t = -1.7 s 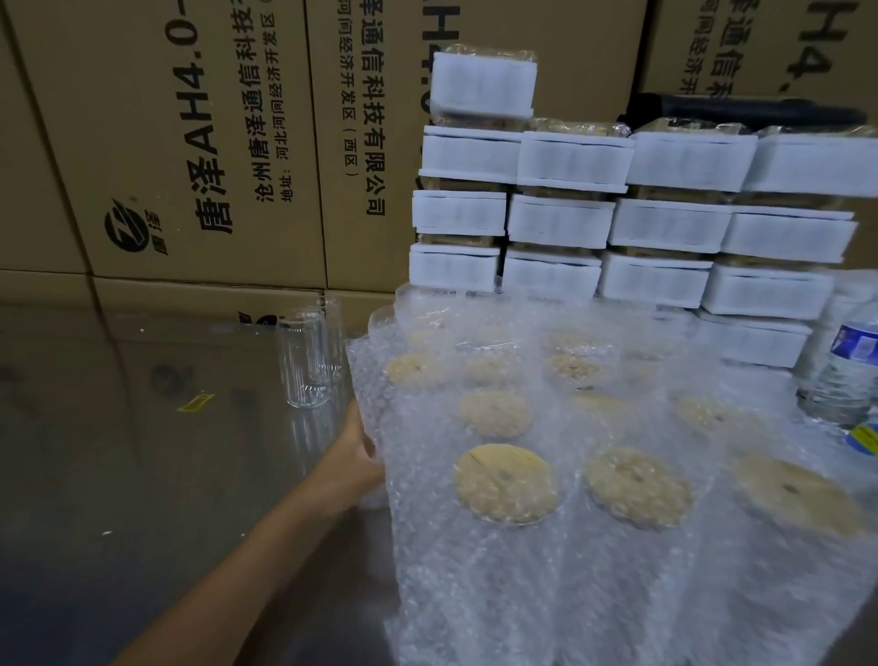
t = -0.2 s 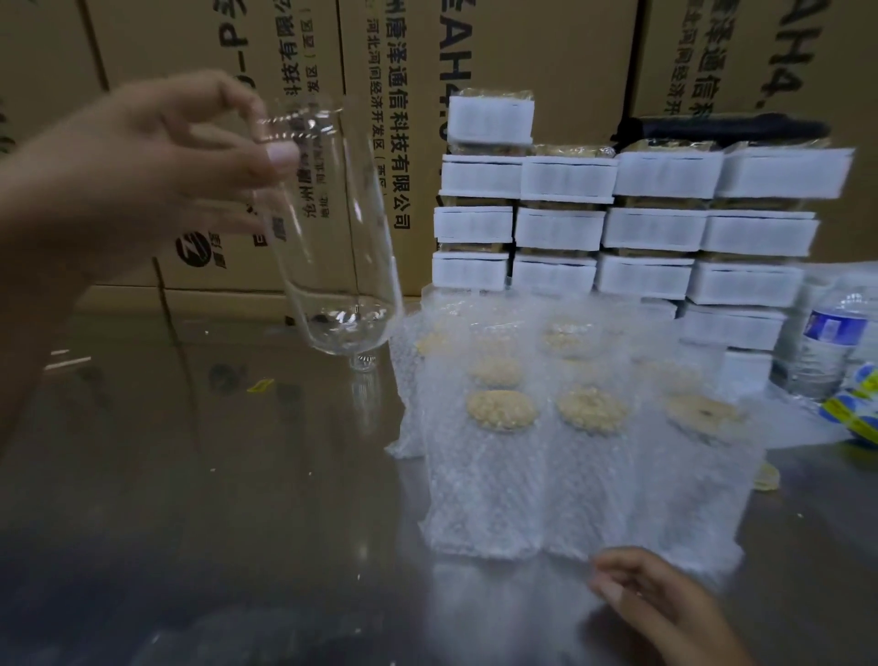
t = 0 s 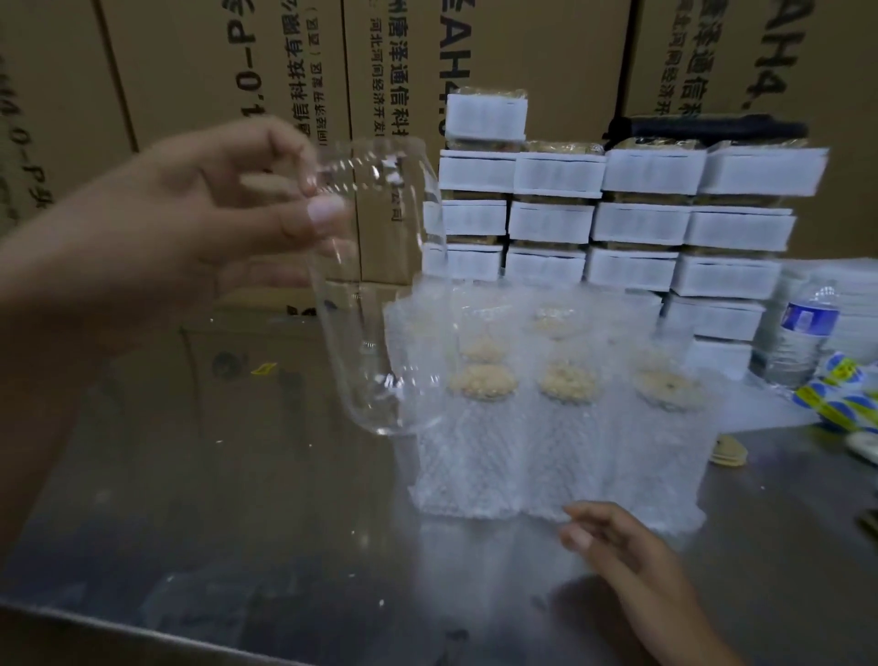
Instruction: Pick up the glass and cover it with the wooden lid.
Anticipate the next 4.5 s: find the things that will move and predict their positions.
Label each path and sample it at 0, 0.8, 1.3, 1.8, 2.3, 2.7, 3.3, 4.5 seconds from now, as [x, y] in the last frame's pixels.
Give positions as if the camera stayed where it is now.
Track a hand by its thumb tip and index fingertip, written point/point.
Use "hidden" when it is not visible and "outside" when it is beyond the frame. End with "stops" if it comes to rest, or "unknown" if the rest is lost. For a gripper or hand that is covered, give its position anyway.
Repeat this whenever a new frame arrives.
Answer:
clear drinking glass: [380, 288] [697, 556] [635, 551] [620, 544] [626, 543] [630, 543] [634, 549] [626, 557]
round wooden lid: [728, 446] [728, 446] [728, 446] [722, 448] [718, 456] [741, 446] [827, 406] [642, 465]
left hand: [356, 226]/[338, 186] outside/[663, 471] [702, 606]/[614, 494] [692, 612]/[601, 493] [700, 613]/[602, 489] [699, 599]/[600, 486] stops
right hand: [562, 541]/[555, 522] [624, 627]/[671, 508] [750, 522]/[751, 498] [700, 461]/[735, 431] [719, 458]/[756, 455] [729, 433]/[748, 468] outside/[787, 350] [629, 479]/[628, 448]

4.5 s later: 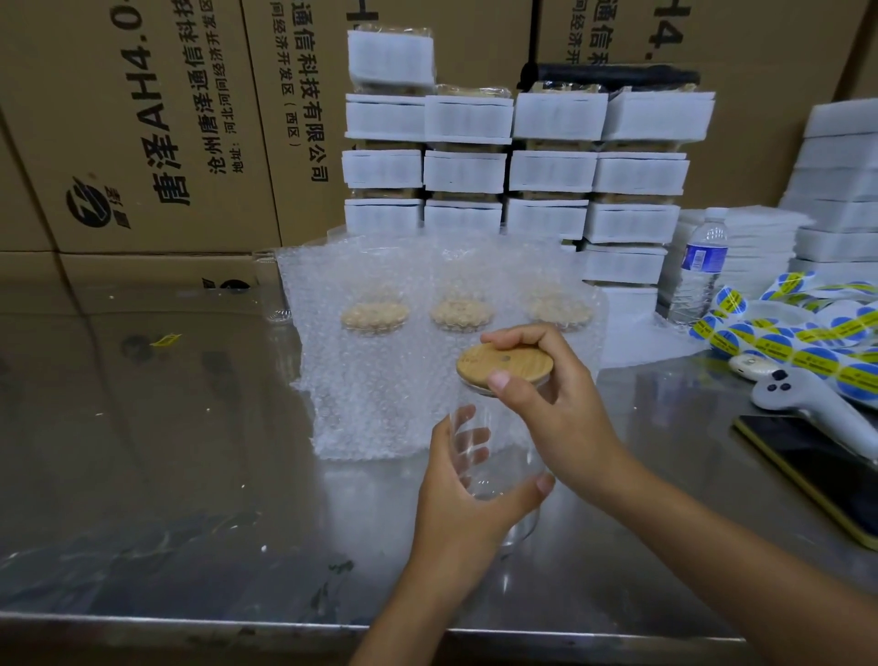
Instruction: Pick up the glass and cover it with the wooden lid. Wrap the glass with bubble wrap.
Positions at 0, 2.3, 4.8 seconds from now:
clear drinking glass: [497, 457] hidden [488, 365]
round wooden lid: [505, 364] hidden [486, 234]
bubble wrap pouch: [645, 342] hidden [532, 525]

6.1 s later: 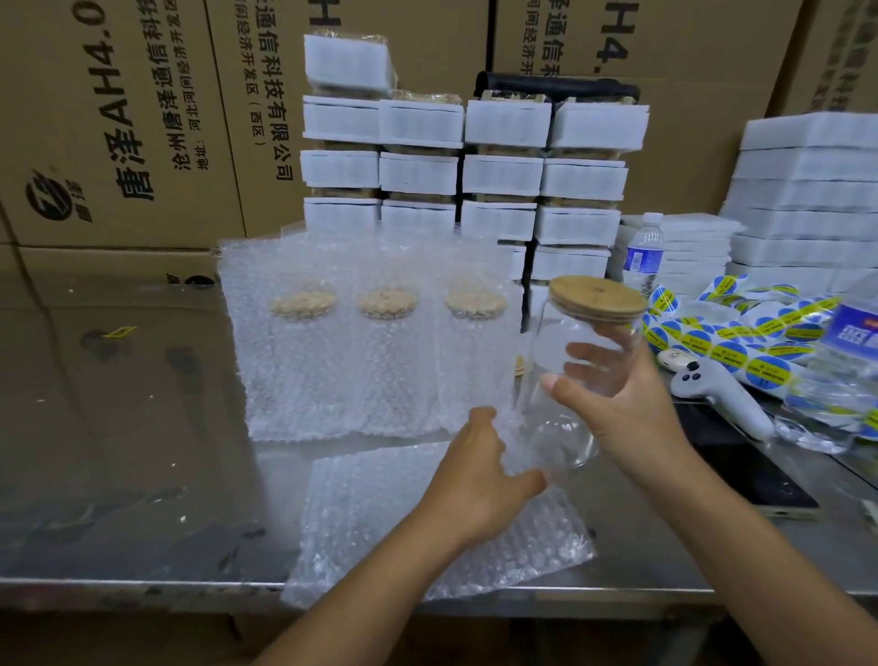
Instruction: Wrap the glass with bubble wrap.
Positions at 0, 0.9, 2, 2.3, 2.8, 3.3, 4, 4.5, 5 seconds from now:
clear drinking glass: [576, 380] [587, 375] [488, 374] [426, 375] [368, 398] [337, 398] [200, 371] [170, 337] [230, 330]
round wooden lid: [597, 297] [651, 290] [524, 297] [436, 306] [375, 322] [348, 329] [209, 285] [174, 270] [236, 273]
bubble wrap pouch: [432, 522] [430, 524] [428, 444] [417, 407] [364, 412] [326, 404] [190, 359] [162, 327] [222, 321]
left hand: [558, 465]/[501, 397] [499, 442]/[503, 427] [523, 447]/[421, 317] [483, 388]/[377, 267] [392, 329]/[347, 266] [291, 370]/[296, 269] [186, 408]/[182, 317] [186, 348]/[143, 291] [258, 329]/[216, 287]
right hand: [535, 377]/[581, 323] [588, 362]/[592, 330] [478, 356]/[501, 333] [438, 352]/[437, 339] [356, 410]/[450, 294] unknown

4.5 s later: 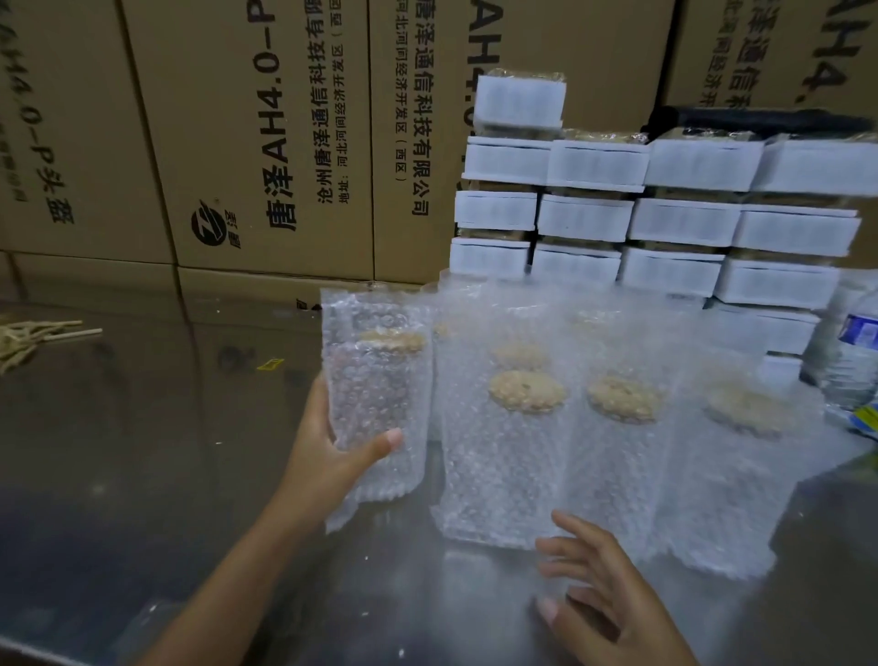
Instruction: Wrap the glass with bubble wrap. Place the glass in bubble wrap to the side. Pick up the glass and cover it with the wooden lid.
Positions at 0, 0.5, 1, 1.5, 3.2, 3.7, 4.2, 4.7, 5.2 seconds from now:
clear drinking glass: [384, 415] [425, 399] [418, 412] hidden [421, 407] stops
round wooden lid: [392, 339] [434, 336] [432, 355] hidden [445, 347] stops
bubble wrap pouch: [377, 402] [418, 389] [411, 400] hidden [414, 395] stops
clear drinking glass: [375, 318] [375, 318] [375, 318] [375, 318] hidden [569, 538] [716, 573] [721, 592] [684, 575]
left hand: [404, 431]/[357, 358] [459, 404]/[408, 349] [434, 434]/[413, 371] unknown
right hand: [536, 605]/[541, 523] [562, 554]/[535, 548] [553, 550]/[529, 539] unknown

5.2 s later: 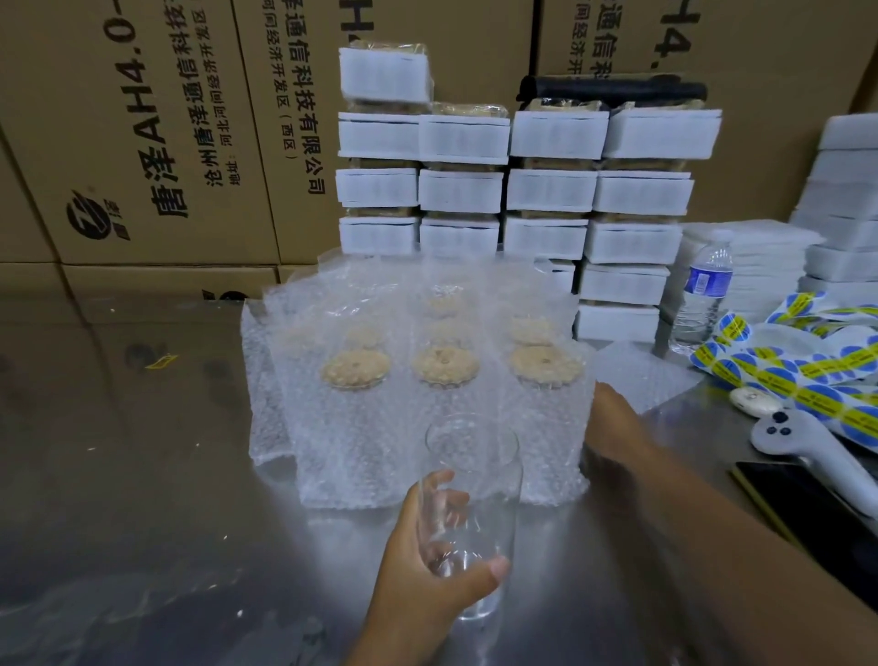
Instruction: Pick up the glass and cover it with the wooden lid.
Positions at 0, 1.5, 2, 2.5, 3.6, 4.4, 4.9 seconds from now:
clear drinking glass: [469, 515] [475, 521] [468, 529] [463, 526] [468, 536] [466, 522] [426, 526]
round wooden lid: hidden [580, 402] [475, 445] [464, 447] [471, 453] [470, 442] [427, 433]
bubble wrap pouch: [642, 375] [642, 375] [642, 375] [642, 375] [642, 375] [627, 388] [583, 455]
left hand: [507, 576]/[463, 474] [507, 573]/[460, 467] [508, 576]/[456, 466] [504, 568]/[457, 467] [506, 595]/[466, 489] [506, 582]/[463, 472] [473, 576]/[424, 473]
right hand: [573, 410]/[575, 394] [595, 387]/[591, 376] [467, 467]/[505, 424] [451, 462]/[463, 423] [618, 425]/[631, 396] [638, 393]/[640, 404] [568, 501]/[571, 512]

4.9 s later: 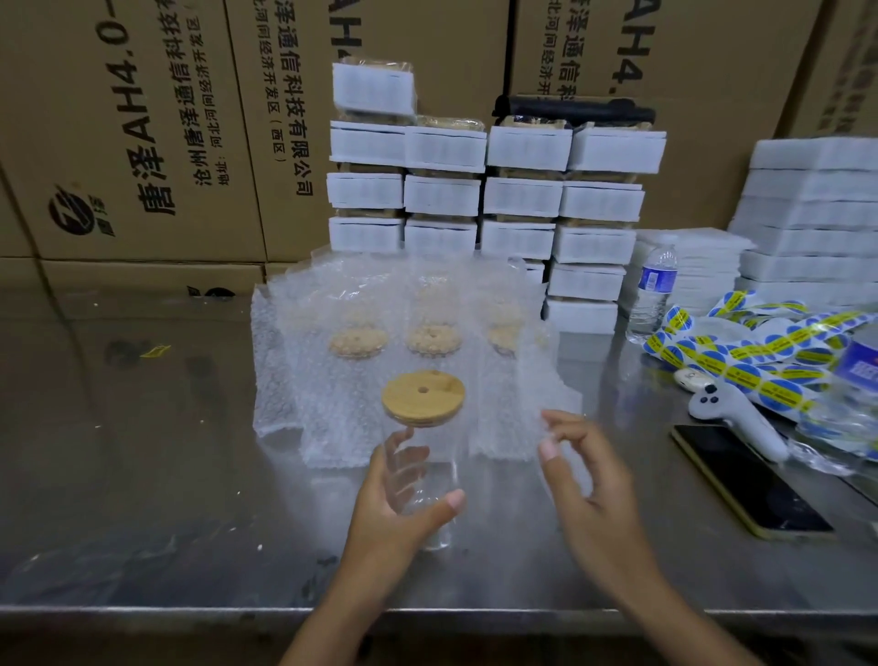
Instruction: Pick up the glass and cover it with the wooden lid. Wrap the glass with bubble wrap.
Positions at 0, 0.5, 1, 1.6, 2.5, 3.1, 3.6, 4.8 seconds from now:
clear drinking glass: [423, 470] [303, 443] [401, 447] [594, 447] [604, 433] [536, 458] [454, 462] [405, 472]
round wooden lid: [423, 394] [274, 351] [398, 354] [609, 373] [640, 353] [579, 372] [472, 381] [414, 407]
bubble wrap pouch: [549, 405] [481, 539] [437, 558] [437, 558] [425, 526] [427, 527] [443, 485] [396, 488]
left hand: [462, 503]/[419, 430] [343, 475]/[302, 395] [446, 483]/[391, 397] [544, 520]/[518, 470] [485, 483]/[494, 499] [554, 556]/[474, 429] [512, 486]/[428, 388] [423, 390]/[411, 368]
right hand: [538, 441]/[539, 448] [351, 515]/[362, 525] [415, 479]/[434, 398] [541, 448]/[590, 408] [572, 442]/[599, 385] [483, 448]/[537, 410] [465, 449]/[469, 407] [382, 443]/[436, 356]

